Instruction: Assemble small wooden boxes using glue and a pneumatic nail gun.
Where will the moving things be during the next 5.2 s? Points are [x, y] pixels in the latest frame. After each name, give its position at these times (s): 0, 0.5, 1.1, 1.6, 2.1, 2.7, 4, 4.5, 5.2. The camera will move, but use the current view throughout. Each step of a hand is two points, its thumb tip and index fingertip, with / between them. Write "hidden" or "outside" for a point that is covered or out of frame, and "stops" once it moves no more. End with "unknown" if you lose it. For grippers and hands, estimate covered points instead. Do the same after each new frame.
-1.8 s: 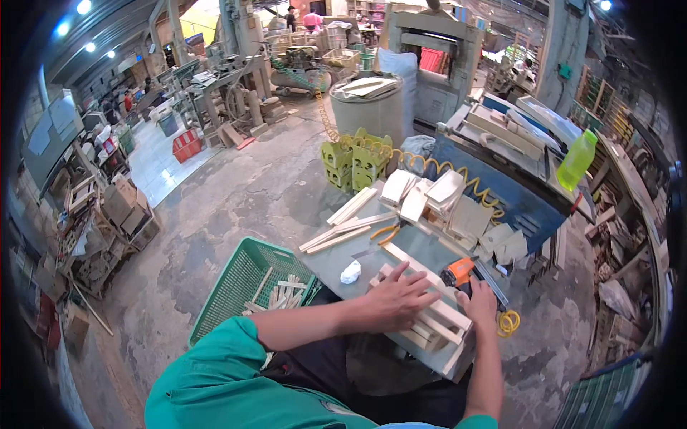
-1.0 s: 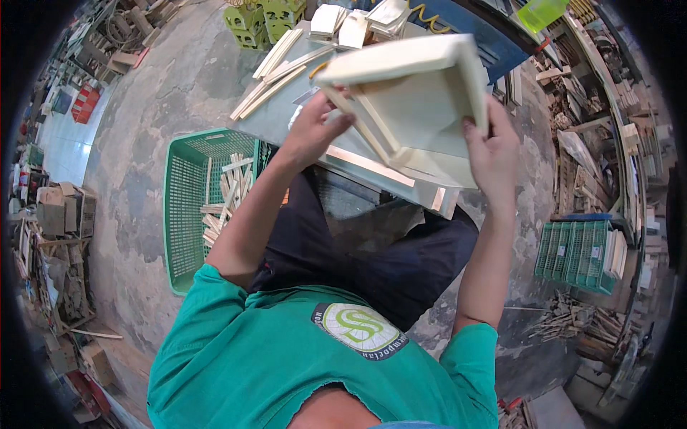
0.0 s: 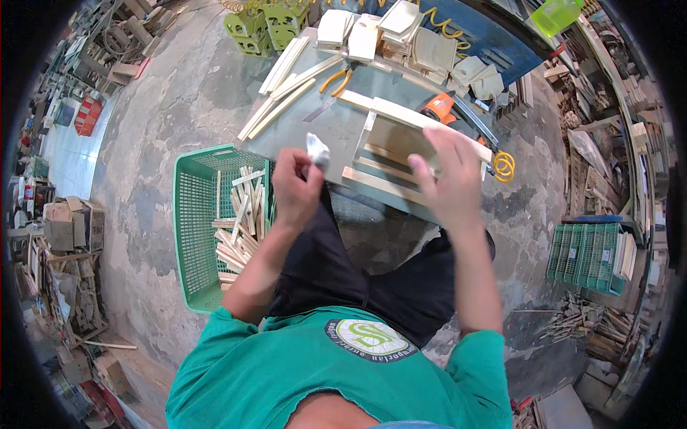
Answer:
small white glue bag: [318, 151] [390, 181] [396, 162] [393, 136] [386, 130] [385, 131] [499, 187] [501, 196] [315, 151]
left hand: [317, 169]/[310, 164] [338, 201]/[334, 193] [367, 144]/[379, 127] [330, 162]/[329, 157] [321, 178]/[319, 175] [321, 178]/[319, 175] [316, 174]/[315, 173] [317, 175]/[315, 172] [320, 161]/[315, 145]
right hand: [412, 163]/[426, 129] [403, 164]/[397, 155] [410, 147]/[409, 140] [389, 134]/[393, 129] [384, 132]/[385, 131] [385, 135]/[387, 134] [490, 181]/[490, 182] [488, 190]/[489, 191] [395, 238]/[398, 226]

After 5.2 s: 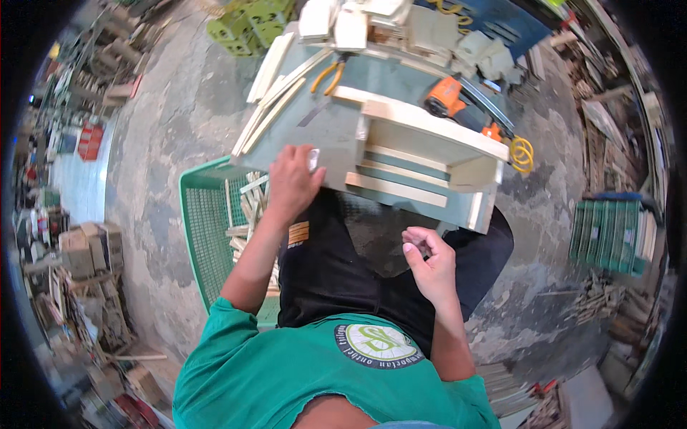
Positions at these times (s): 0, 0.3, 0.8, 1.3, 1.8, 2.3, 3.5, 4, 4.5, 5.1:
thin wooden slat: [274, 114] [274, 114] [283, 91] [318, 193] [417, 241] [434, 153] [395, 221] [405, 215] [434, 177] [432, 144]
left hand: [321, 167]/[313, 151] [278, 131]/[270, 120] [261, 123]/[254, 118] [297, 225]/[300, 207] [355, 238]/[360, 228] [337, 130]/[341, 132] [310, 192]/[313, 192] [311, 187]/[315, 188] [320, 147]/[327, 149] [343, 116]/[343, 117]
right hand: [407, 246]/[410, 232] [413, 245]/[416, 232] [397, 250]/[399, 237] [398, 250]/[406, 220] [459, 242]/[461, 227] [512, 179]/[513, 171] [561, 334]/[593, 281] [552, 256]/[567, 223] [507, 198]/[506, 189] [504, 172]/[502, 168]

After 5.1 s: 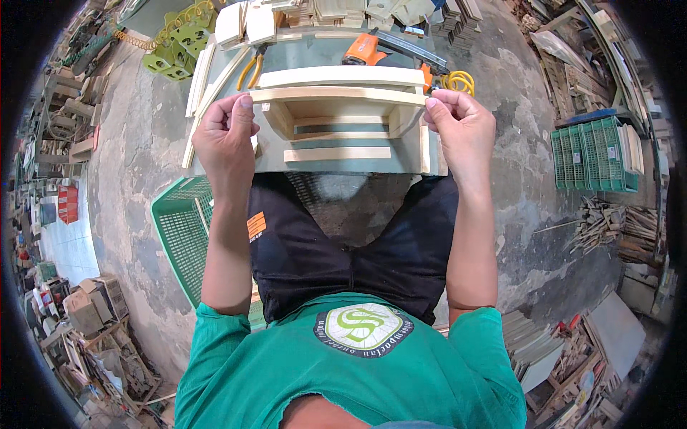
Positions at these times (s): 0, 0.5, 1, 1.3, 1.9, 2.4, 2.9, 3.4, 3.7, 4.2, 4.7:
left hand: [245, 97]/[250, 98] [256, 97]/[261, 101] [262, 102]/[265, 109] [261, 101]/[264, 111] [256, 100]/[250, 100] [374, 113]/[374, 93] [376, 110]/[367, 94] [380, 112]/[368, 94] [372, 108]/[366, 95] stops
right hand: [432, 100]/[431, 98] [433, 101]/[434, 97] [432, 101]/[434, 96] [431, 99]/[433, 96] [435, 106]/[434, 98] [420, 117]/[421, 101] [423, 117]/[422, 102] [427, 117]/[426, 101] [431, 127]/[434, 105] stops

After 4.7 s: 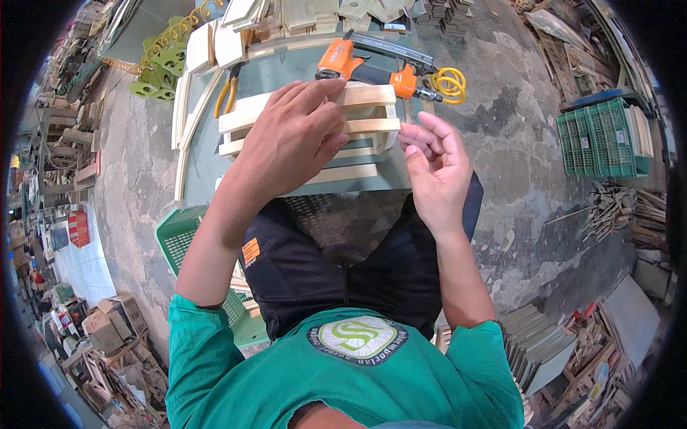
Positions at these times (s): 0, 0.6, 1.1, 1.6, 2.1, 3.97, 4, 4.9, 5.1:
thin wooden slat: [311, 129] [310, 131] [311, 133] [308, 134] [311, 133] [307, 134] [307, 134] [308, 135] [296, 134]
orange pneumatic nail gun: [369, 66] [369, 66] [369, 63] [450, 72] [476, 158] [447, 103] [440, 92] [336, 72] [336, 72]
left hand: [338, 134]/[331, 123] [340, 133]/[330, 124] [341, 134]/[332, 128] [342, 135]/[333, 128] [340, 135]/[334, 126] [342, 140]/[335, 121] [343, 139]/[335, 118] [264, 154]/[241, 147] [265, 155]/[242, 149]
right hand: [410, 148]/[417, 116] [404, 134]/[403, 112] [378, 83]/[370, 59] [445, 90]/[445, 81] [484, 197]/[480, 216] [451, 125]/[449, 131] [446, 114]/[442, 116] [391, 46]/[395, 35] [299, 94]/[293, 71]

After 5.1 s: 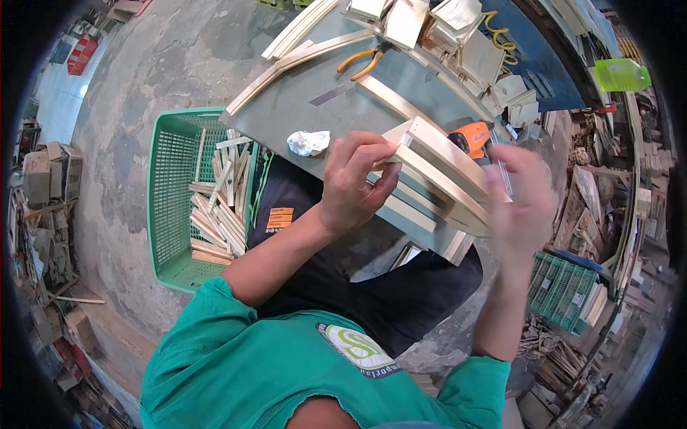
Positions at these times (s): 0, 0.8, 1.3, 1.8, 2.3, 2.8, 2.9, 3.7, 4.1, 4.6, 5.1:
orange pneumatic nail gun: [481, 148] [481, 148] [481, 148] [481, 148] [481, 148] [480, 151] [483, 152] [551, 351] [466, 256] [443, 232] [448, 244]
right hand: [483, 168]/[495, 150] [405, 167]/[415, 161] [407, 168]/[418, 162] [412, 176]/[422, 164] [529, 170]/[534, 162] [475, 182]/[491, 158] [478, 181]/[495, 155] [541, 396]/[522, 386] [451, 265]/[433, 281] [421, 240]/[413, 243] [434, 252]/[423, 272]

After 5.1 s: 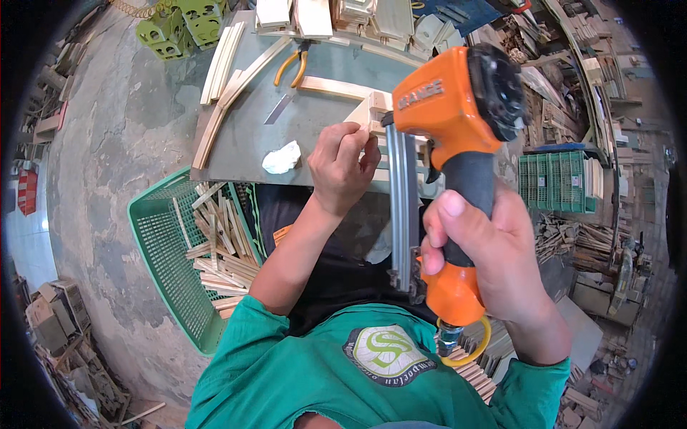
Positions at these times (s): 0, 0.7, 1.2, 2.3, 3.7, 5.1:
small wooden box: [408, 133] [408, 133] [408, 133] [442, 182] [430, 210] [413, 212]
thin wooden slat: [419, 144] [429, 141] [429, 141] [446, 195] [418, 274] [408, 271]
orange pneumatic nail gun: [455, 177] [471, 87] [426, 85] [431, 95] stops
left hand: [369, 140]/[366, 133] [352, 149]/[347, 144] [334, 163]/[330, 161] [366, 205]/[360, 142] [388, 238]/[366, 174] [371, 239]/[351, 184]
right hand: [447, 189]/[443, 211] [469, 105]/[477, 80] [421, 103]/[427, 78] [468, 213]/[474, 173] [459, 240]/[442, 214] [455, 227]/[434, 206]

